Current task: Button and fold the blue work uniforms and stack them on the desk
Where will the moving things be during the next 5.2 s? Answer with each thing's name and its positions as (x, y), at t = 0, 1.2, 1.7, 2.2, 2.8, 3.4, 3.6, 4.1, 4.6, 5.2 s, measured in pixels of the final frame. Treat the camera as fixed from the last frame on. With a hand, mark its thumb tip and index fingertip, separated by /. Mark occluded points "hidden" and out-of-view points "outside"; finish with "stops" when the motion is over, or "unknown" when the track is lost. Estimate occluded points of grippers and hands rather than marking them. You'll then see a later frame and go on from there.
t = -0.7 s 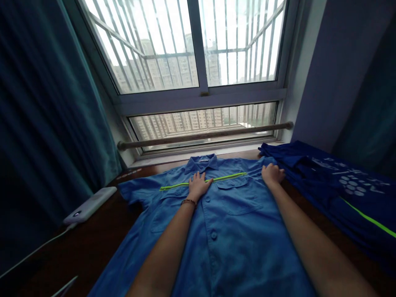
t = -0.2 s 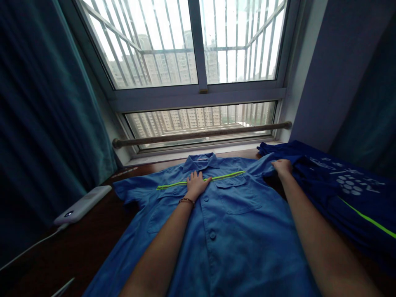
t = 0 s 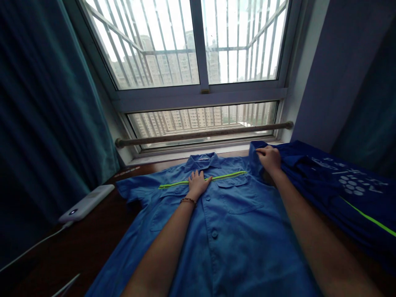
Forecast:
right hand: (257, 153)/(256, 151) (224, 183)/(225, 175) (225, 183)/(225, 176) (224, 183)/(225, 176) (224, 183)/(225, 175) (224, 183)/(224, 174) (224, 176)/(225, 170) (239, 165)/(242, 166) (236, 166)/(241, 163) (232, 162)/(234, 169)

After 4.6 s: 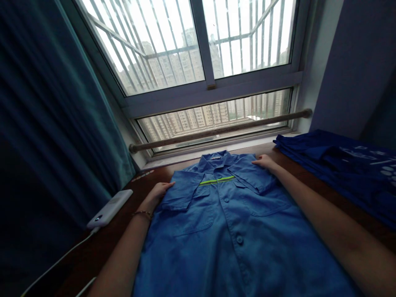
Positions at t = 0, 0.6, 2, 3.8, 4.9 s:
light blue button-up work shirt: (234, 223) (234, 223) (233, 205) (234, 213) (233, 212)
left hand: (177, 184)/(175, 188) (175, 184)/(175, 182) (181, 163)/(180, 159) (158, 263)/(161, 235) (160, 255)/(156, 254)
right hand: (252, 163)/(257, 159) (248, 159)/(250, 166) (249, 138)/(250, 136) (324, 208)/(307, 194) (311, 202)/(316, 200)

